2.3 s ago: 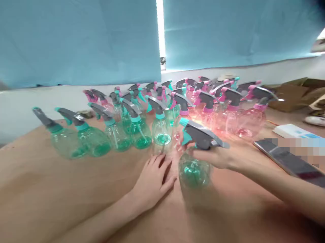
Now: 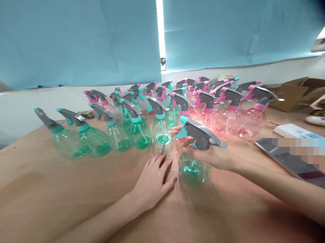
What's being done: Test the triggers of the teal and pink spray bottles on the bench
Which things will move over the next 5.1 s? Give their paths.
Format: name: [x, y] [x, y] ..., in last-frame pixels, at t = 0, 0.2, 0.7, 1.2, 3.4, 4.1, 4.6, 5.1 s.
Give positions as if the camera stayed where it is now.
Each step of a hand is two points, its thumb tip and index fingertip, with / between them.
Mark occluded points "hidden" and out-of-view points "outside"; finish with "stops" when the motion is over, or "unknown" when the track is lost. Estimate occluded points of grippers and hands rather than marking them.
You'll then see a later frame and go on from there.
teal spray bottle with grey head: [196, 162] [195, 162] [196, 162] hidden [15, 199] [34, 159] [38, 158] [37, 159]
teal spray bottle with grey head: [67, 140] [67, 140] [67, 140] [67, 140] [67, 140] [69, 148] [76, 146] [73, 149]
left hand: [175, 175]/[173, 160] [175, 176]/[174, 160] [175, 175]/[174, 160] [174, 176]/[173, 161] [37, 202]/[29, 185] [46, 158]/[25, 151] [50, 157]/[31, 149] [50, 159]/[29, 148]

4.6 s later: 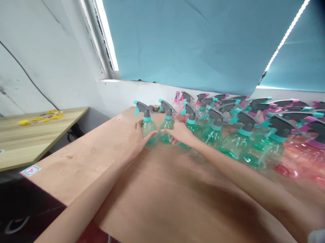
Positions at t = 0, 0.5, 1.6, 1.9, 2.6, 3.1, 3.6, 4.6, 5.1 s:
teal spray bottle with grey head: [168, 128] [167, 131] [204, 174] [272, 205] outside outside outside outside outside
left hand: [156, 131]/[144, 120] [156, 132]/[144, 119] [216, 201]/[199, 160] outside/[260, 182] outside/[290, 183] [293, 217]/[276, 180] [290, 213]/[273, 183] [290, 212]/[273, 187] [289, 213]/[270, 185]
right hand: [162, 130]/[173, 118] [162, 134]/[174, 125] [206, 194]/[211, 169] [280, 205]/[262, 173] outside/[315, 160] outside outside/[319, 160] outside/[310, 154] outside/[306, 153]

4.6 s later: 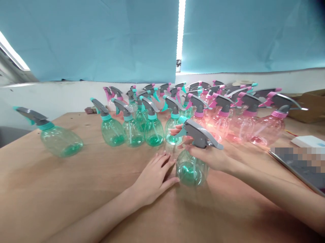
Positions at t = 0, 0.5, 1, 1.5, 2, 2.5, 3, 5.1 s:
right hand: [186, 147]/[173, 132] [186, 148]/[173, 132] [186, 148]/[172, 134] [193, 150]/[187, 144] [192, 150]/[185, 146] [186, 146]/[175, 133] [185, 145]/[175, 127] unknown

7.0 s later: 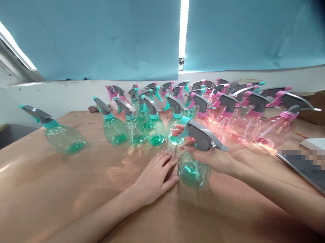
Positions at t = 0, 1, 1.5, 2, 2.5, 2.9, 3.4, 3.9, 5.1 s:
teal spray bottle with grey head: [196, 164] [198, 167] [200, 176] [198, 175] [196, 174] [196, 174] [196, 174] [199, 159] [200, 165]
right hand: [186, 150]/[173, 134] [191, 155]/[184, 149] [192, 164]/[184, 160] [185, 161]/[170, 141] [186, 161]/[170, 138] [187, 162]/[170, 138] [187, 161]/[171, 139] [192, 147]/[180, 132] [194, 151]/[185, 138]

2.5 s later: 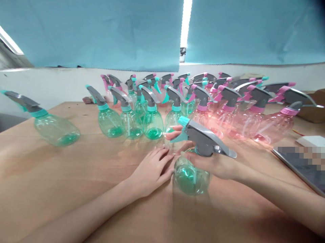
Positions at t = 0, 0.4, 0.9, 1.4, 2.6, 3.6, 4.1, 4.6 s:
teal spray bottle with grey head: [193, 168] [194, 168] [194, 168] [197, 154] [198, 159] [121, 167] [63, 149] [78, 133]
left hand: [173, 167]/[179, 157] [173, 167]/[179, 156] [173, 168]/[176, 158] [174, 170]/[175, 156] [173, 169]/[174, 155] [124, 181]/[119, 155] [69, 155]/[61, 142] [82, 136]/[70, 126]
right hand: [184, 155]/[167, 131] [184, 156]/[167, 131] [185, 155]/[169, 132] [190, 141]/[179, 126] [192, 145]/[183, 131] [111, 148]/[103, 135] [63, 139]/[73, 128] [97, 128]/[113, 114]

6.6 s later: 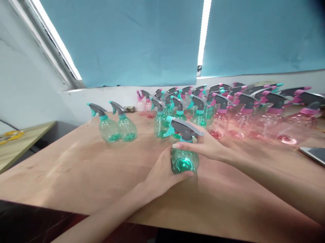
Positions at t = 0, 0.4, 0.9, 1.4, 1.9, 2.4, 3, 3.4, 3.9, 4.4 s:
teal spray bottle with grey head: [185, 153] [207, 151] [222, 146] [227, 144] stops
left hand: [192, 173]/[181, 144] [217, 175]/[202, 140] [212, 174]/[204, 144] [206, 166]/[199, 146] [201, 163]/[197, 147] stops
right hand: [174, 146]/[174, 131] [196, 136]/[193, 126] [214, 130]/[213, 128] [217, 128]/[228, 129] [216, 129]/[209, 121] [215, 130]/[213, 133] [214, 131]/[211, 121] [214, 131]/[211, 120] [215, 131]/[210, 120] [215, 130]/[223, 129]

